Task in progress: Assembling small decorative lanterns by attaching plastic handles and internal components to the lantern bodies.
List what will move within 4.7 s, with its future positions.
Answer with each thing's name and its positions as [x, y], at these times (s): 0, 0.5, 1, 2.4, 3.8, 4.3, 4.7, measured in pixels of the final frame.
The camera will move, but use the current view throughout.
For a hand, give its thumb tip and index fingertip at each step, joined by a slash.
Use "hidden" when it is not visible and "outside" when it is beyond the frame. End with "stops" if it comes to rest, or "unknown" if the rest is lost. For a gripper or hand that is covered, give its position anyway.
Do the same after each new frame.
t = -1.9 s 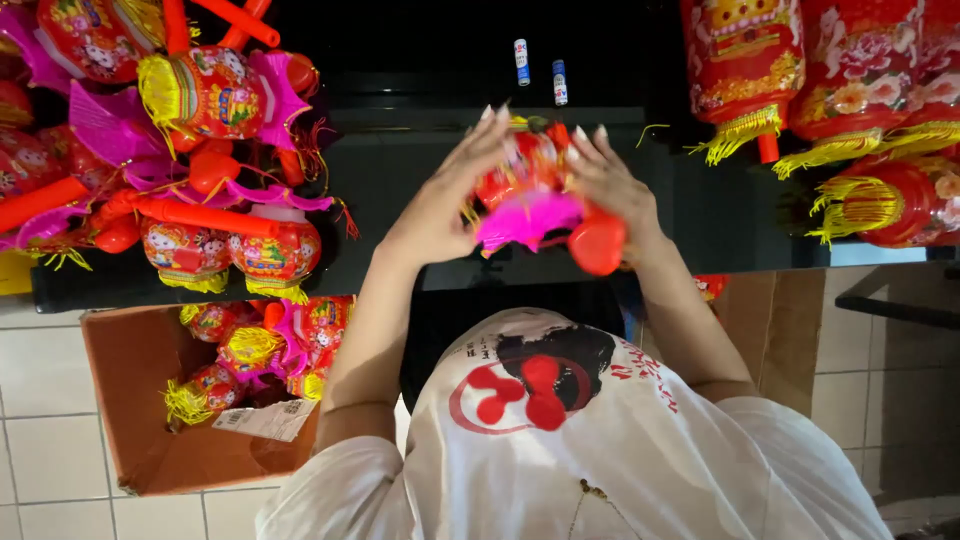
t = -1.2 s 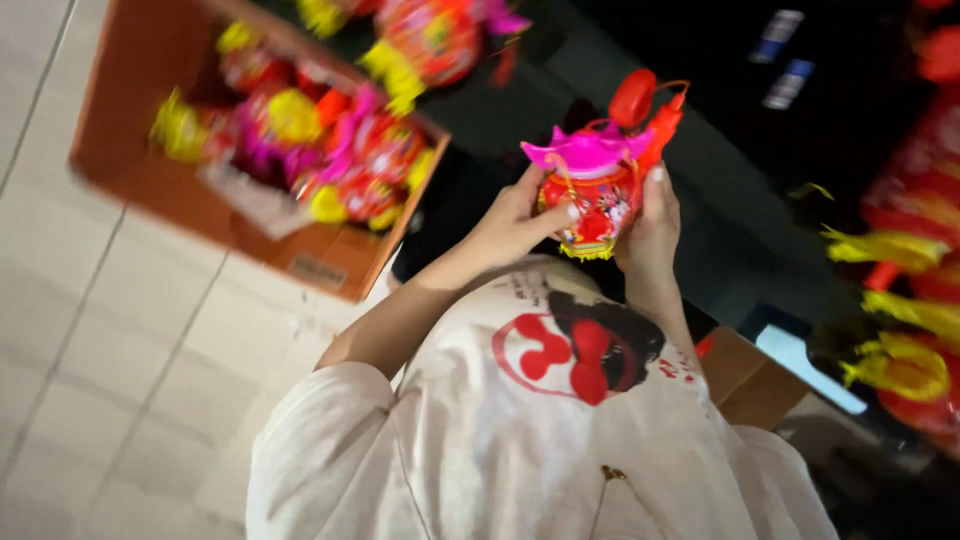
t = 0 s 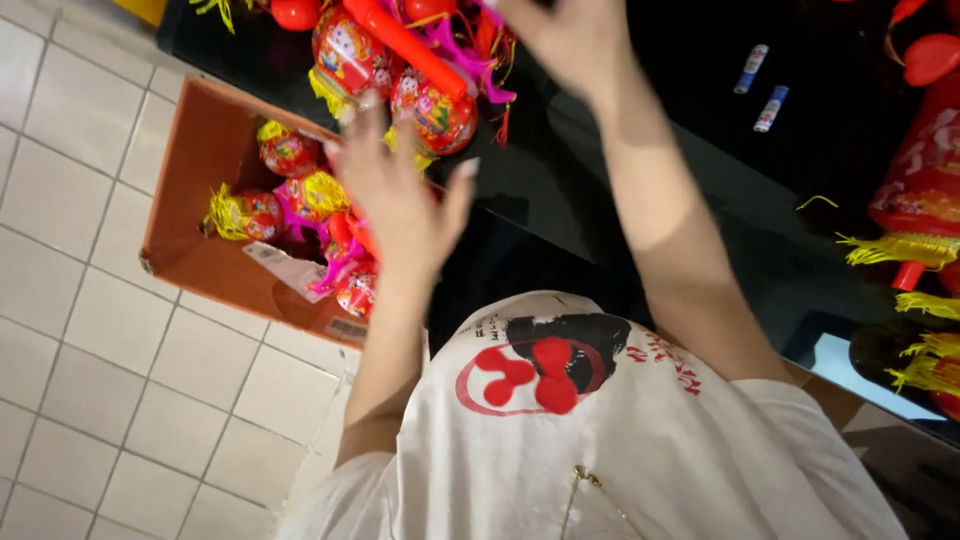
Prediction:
small red lantern with pink roof and red handle: hidden hidden [737, 9] [751, 127] [763, 90] [754, 96] [758, 128]
left hand: [471, 161]/[401, 106] [484, 101]/[460, 39] [633, 147]/[614, 113] [781, 143]/[764, 15] [782, 90]/outside [772, 91]/outside [778, 126]/outside

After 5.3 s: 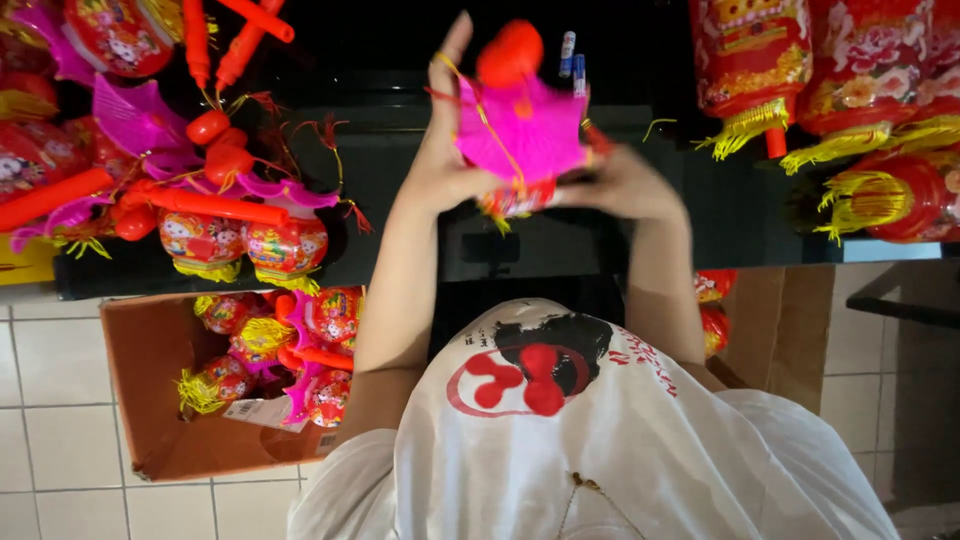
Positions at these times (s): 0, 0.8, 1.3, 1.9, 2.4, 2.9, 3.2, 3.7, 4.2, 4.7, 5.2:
small red lantern with pink roof and red handle: [521, 153] [538, 173] [524, 198] [543, 202] [558, 167] [544, 145] [541, 139] [538, 137] [547, 112] [568, 101] [511, 121]
left hand: [521, 172]/[464, 25] [495, 207]/[507, 132] [477, 169]/[472, 172] [468, 159]/[474, 157] [535, 251]/[514, 104] [550, 205]/[521, 126] [541, 197]/[514, 114] [502, 148]/[512, 121] [471, 134]/[467, 161] [480, 143]/[478, 161] [514, 180]/[500, 101]
right hand: [544, 206]/[530, 173] [592, 105]/[574, 127] [589, 108]/[568, 119] [596, 93]/[576, 108] [632, 61]/[618, 70] [626, 52]/[599, 48] [564, 190]/[567, 95] [557, 133]/[563, 115] [571, 111]/[580, 85] [597, 103]/[614, 90] [597, 118]/[586, 64]

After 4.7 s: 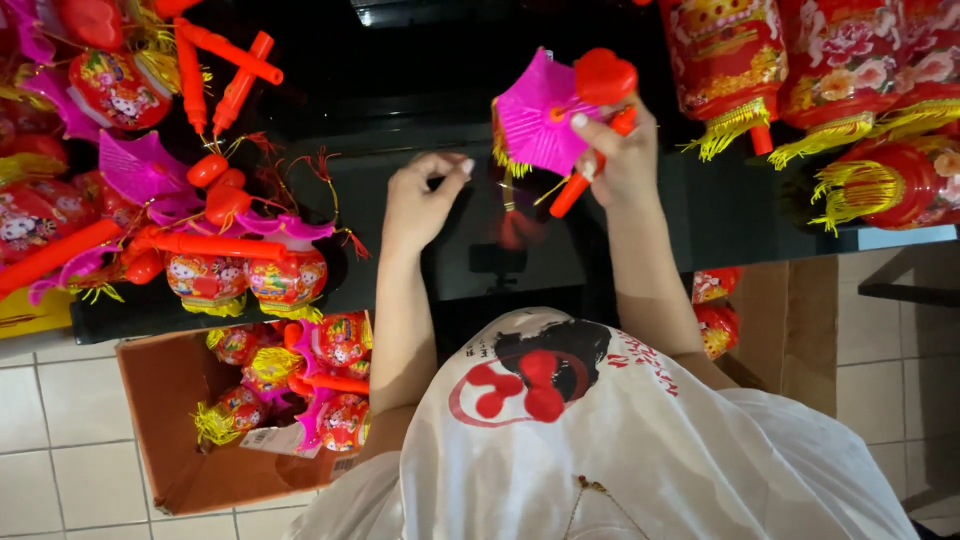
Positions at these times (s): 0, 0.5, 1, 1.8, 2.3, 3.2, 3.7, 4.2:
small red lantern with pink roof and red handle: [549, 118] [493, 143] [460, 132] [471, 138] [468, 137] [493, 140] [513, 142] [511, 156]
left hand: [466, 165]/[466, 182] [501, 199]/[482, 124] [461, 181]/[444, 116] [463, 182]/[446, 111] [462, 180]/[447, 111] [495, 189]/[465, 112] [469, 146]/[462, 132] [506, 224]/[488, 132]
right hand: [576, 118]/[593, 104] [575, 135]/[561, 84] [578, 154]/[575, 118] [575, 128]/[561, 107] [575, 131]/[550, 144] [522, 178]/[536, 123] [519, 190]/[537, 131] [525, 200]/[536, 121]

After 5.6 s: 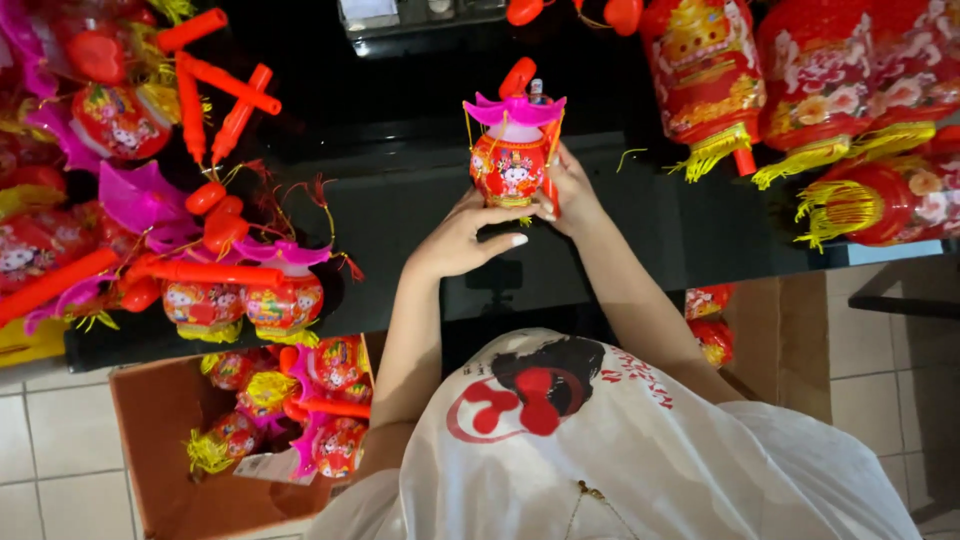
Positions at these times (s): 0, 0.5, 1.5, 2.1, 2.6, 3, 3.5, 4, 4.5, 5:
small red lantern with pink roof and red handle: [510, 160] [507, 155] [504, 158] [505, 161] [493, 168] [479, 180] [466, 174] [456, 165] stops
left hand: [525, 244]/[538, 213] [497, 253]/[516, 238] [488, 259]/[503, 241] [505, 240]/[519, 216] [419, 190]/[405, 138] [482, 214]/[476, 155] [460, 204]/[458, 159] [452, 189]/[449, 148] stops
right hand: [552, 154]/[528, 144] [548, 154]/[527, 136] [547, 156]/[522, 146] [546, 158]/[521, 144] [537, 163]/[513, 147] [522, 176]/[506, 145] [547, 146]/[524, 140] [533, 159]/[522, 143] [536, 158]/[520, 147] [531, 161]/[514, 154]

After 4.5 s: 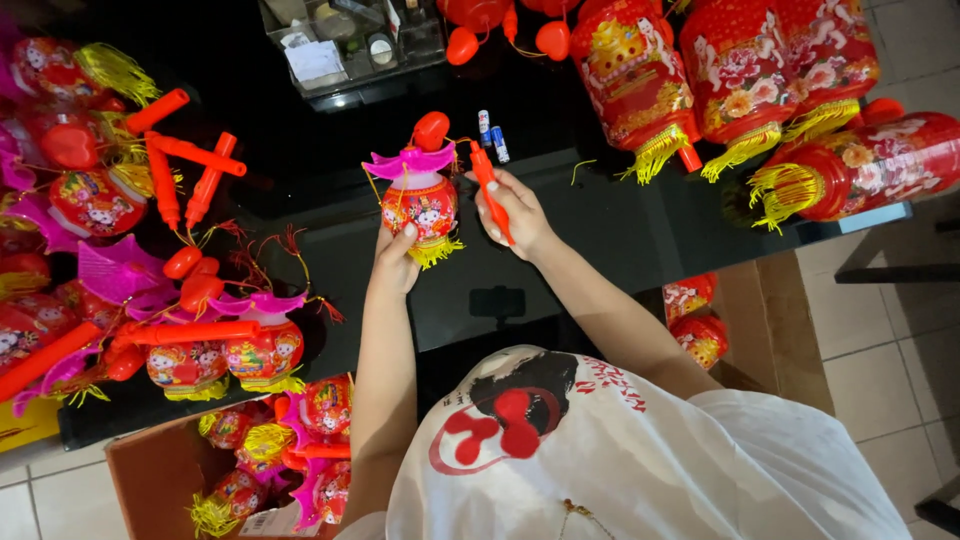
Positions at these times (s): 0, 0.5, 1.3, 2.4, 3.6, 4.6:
left hand: [413, 224]/[406, 189] [414, 221]/[409, 188] [414, 224]/[408, 189] [415, 222]/[409, 191] [416, 222]/[412, 191] [428, 230]/[385, 186]
right hand: [491, 184]/[475, 176] [486, 188]/[470, 183] [490, 182]/[471, 182] [487, 184]/[471, 181] [495, 175]/[478, 206] [520, 168]/[487, 179]

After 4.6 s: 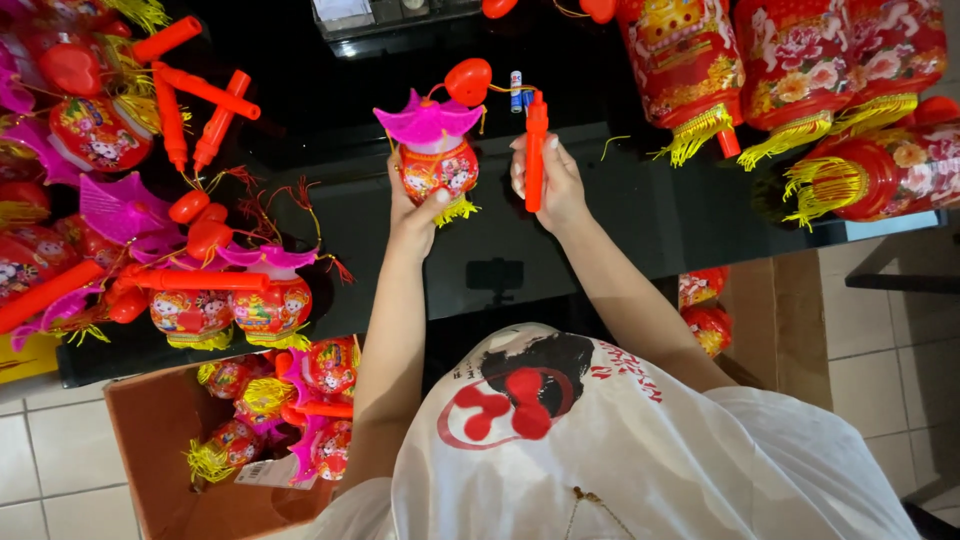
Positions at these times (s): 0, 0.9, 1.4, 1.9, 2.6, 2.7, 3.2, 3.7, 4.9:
small red lantern with pink roof and red handle: [435, 158] [432, 156] [453, 164] [472, 213] [479, 235] [473, 213] [460, 177] [423, 165] [365, 150]
left hand: [450, 194]/[408, 143] [456, 189]/[403, 136] [456, 195]/[421, 143] [474, 238]/[463, 187] [494, 274]/[460, 172] [504, 270]/[468, 175] [450, 180]/[458, 164] [451, 184]/[383, 174] [477, 149]/[478, 127]
right hand: [552, 136]/[515, 145] [543, 137]/[509, 145] [506, 171]/[500, 155] [538, 219]/[510, 215] [552, 237]/[541, 197] [549, 199]/[544, 172] [536, 144]/[512, 142] [519, 170]/[514, 126] [539, 171]/[535, 150]

